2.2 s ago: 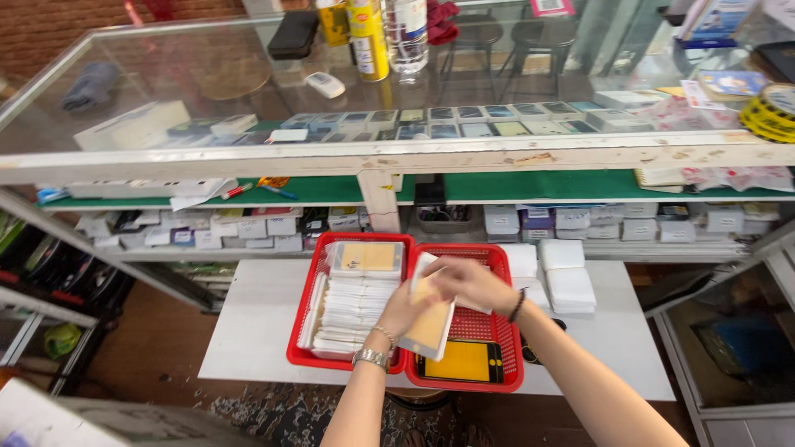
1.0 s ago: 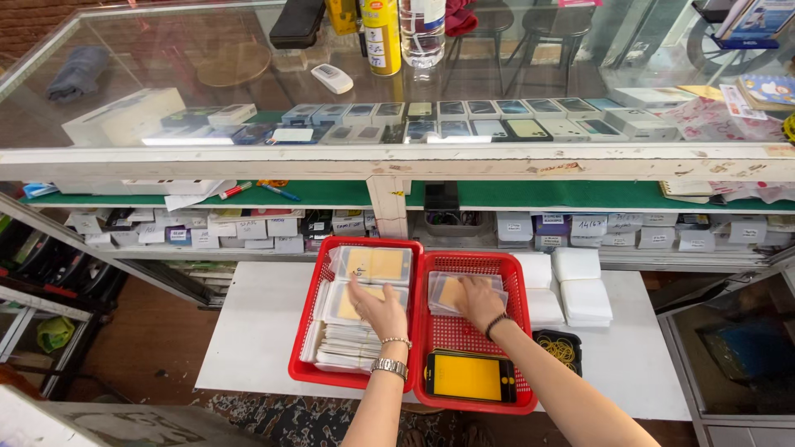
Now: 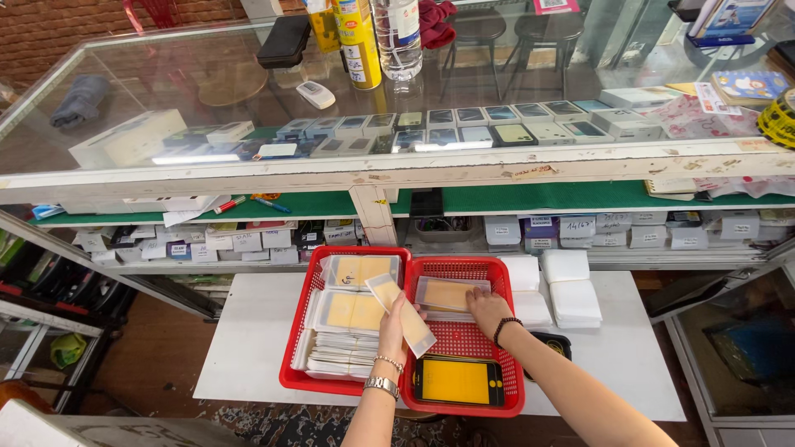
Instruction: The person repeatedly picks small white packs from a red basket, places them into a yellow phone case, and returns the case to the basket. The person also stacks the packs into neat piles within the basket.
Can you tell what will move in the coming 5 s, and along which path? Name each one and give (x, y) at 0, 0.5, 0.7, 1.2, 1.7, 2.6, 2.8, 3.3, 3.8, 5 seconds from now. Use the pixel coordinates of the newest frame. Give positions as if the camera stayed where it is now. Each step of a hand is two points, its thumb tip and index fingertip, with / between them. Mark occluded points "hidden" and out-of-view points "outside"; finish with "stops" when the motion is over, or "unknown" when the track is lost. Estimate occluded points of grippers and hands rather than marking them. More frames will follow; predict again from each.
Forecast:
bundle of white-sleeved yellow packs: (400, 313) (409, 308) (403, 312) (406, 305) (398, 311) (402, 310) (407, 311) (412, 300) (410, 304) (418, 307)
left hand: (403, 294)/(410, 298) (417, 295)/(425, 293) (406, 299)/(418, 298) (416, 291)/(415, 290) (399, 293)/(409, 294) (407, 305)/(412, 296) (412, 301)/(418, 294) (417, 283)/(424, 287) (413, 290)/(420, 289) (423, 294)/(432, 294)
right hand: (477, 307)/(470, 287) (442, 314)/(440, 300) (474, 306)/(464, 278) (430, 314)/(425, 299) (477, 300)/(469, 288) (477, 307)/(463, 283) (471, 307)/(462, 283) (431, 300)/(427, 286) (471, 304)/(464, 280) (477, 302)/(469, 286)

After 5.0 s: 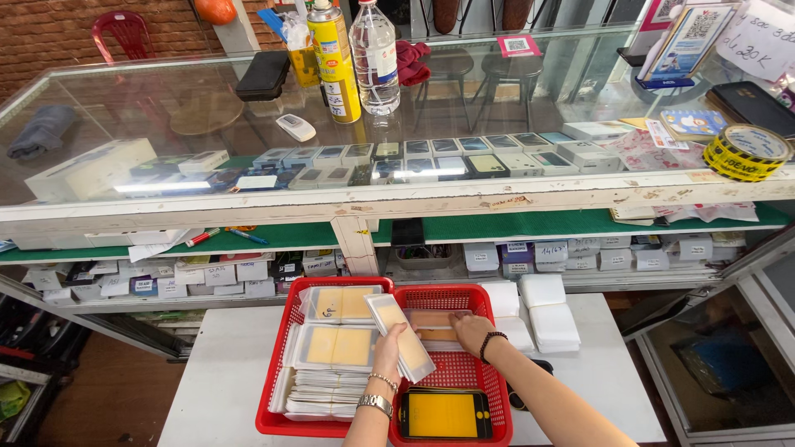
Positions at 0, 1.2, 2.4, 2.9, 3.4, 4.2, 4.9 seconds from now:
bundle of white-sleeved yellow packs: (400, 337) (396, 337) (390, 336) (388, 340) (385, 345) (394, 337) (409, 327)
left hand: (404, 323)/(413, 322) (395, 321)/(406, 320) (395, 320)/(402, 319) (395, 319)/(394, 320) (386, 329)/(393, 326) (397, 317)/(403, 320) (401, 312)/(389, 304)
right hand: (458, 329)/(450, 313) (453, 355)/(448, 311) (459, 343)/(452, 311) (445, 329)/(441, 311) (460, 336)/(451, 310) (442, 324)/(444, 317) (414, 332)/(412, 319)

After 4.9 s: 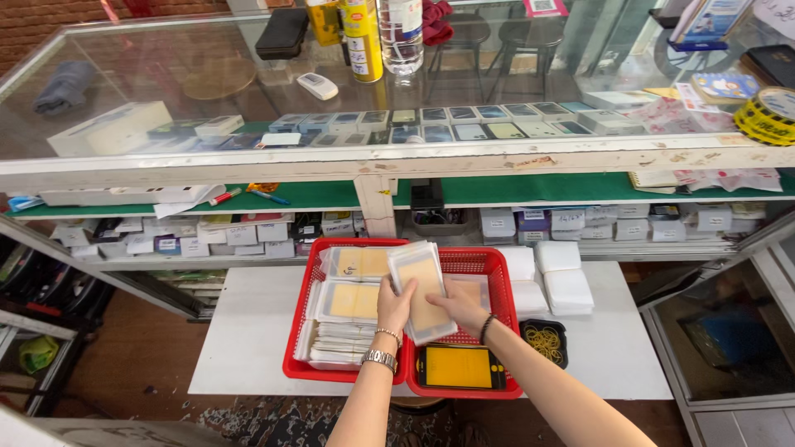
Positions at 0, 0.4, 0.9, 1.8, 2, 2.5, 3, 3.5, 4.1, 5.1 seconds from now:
bundle of white-sleeved yellow packs: (422, 292) (369, 272) (399, 267) (472, 292) (473, 294) (476, 294) (417, 294) (429, 297) (421, 299) (345, 345)
yellow rubber band: hidden hidden hidden hidden (524, 332) (499, 286) (498, 264) (459, 285) (432, 291) hidden
left hand: (415, 277)/(402, 269) (365, 282)/(357, 258) (403, 274)/(387, 261) (469, 285)/(467, 284) (472, 287)/(471, 288) (469, 286)/(479, 287) (417, 285)/(425, 283) (427, 290)/(435, 289) (426, 291)/(426, 287) (345, 334)/(309, 342)
right hand: (427, 297)/(425, 285) (387, 283)/(388, 249) (411, 279)/(406, 260) (514, 338)/(516, 334) (520, 324)/(523, 323) (494, 288)/(493, 290) (503, 251)/(491, 252) (465, 265)/(452, 270) (441, 279)/(437, 295) (379, 374)/(355, 332)

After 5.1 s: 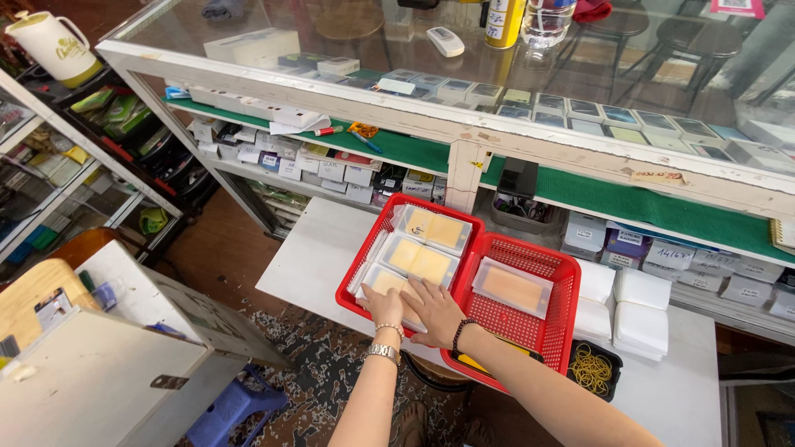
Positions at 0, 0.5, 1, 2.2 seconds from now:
left hand: (393, 287)/(359, 283) (441, 268)/(417, 245) (488, 288)/(487, 294) (495, 283)/(497, 283)
right hand: (413, 333)/(403, 289) (463, 276)/(464, 265) (503, 314)/(512, 287) (487, 346)/(493, 322)

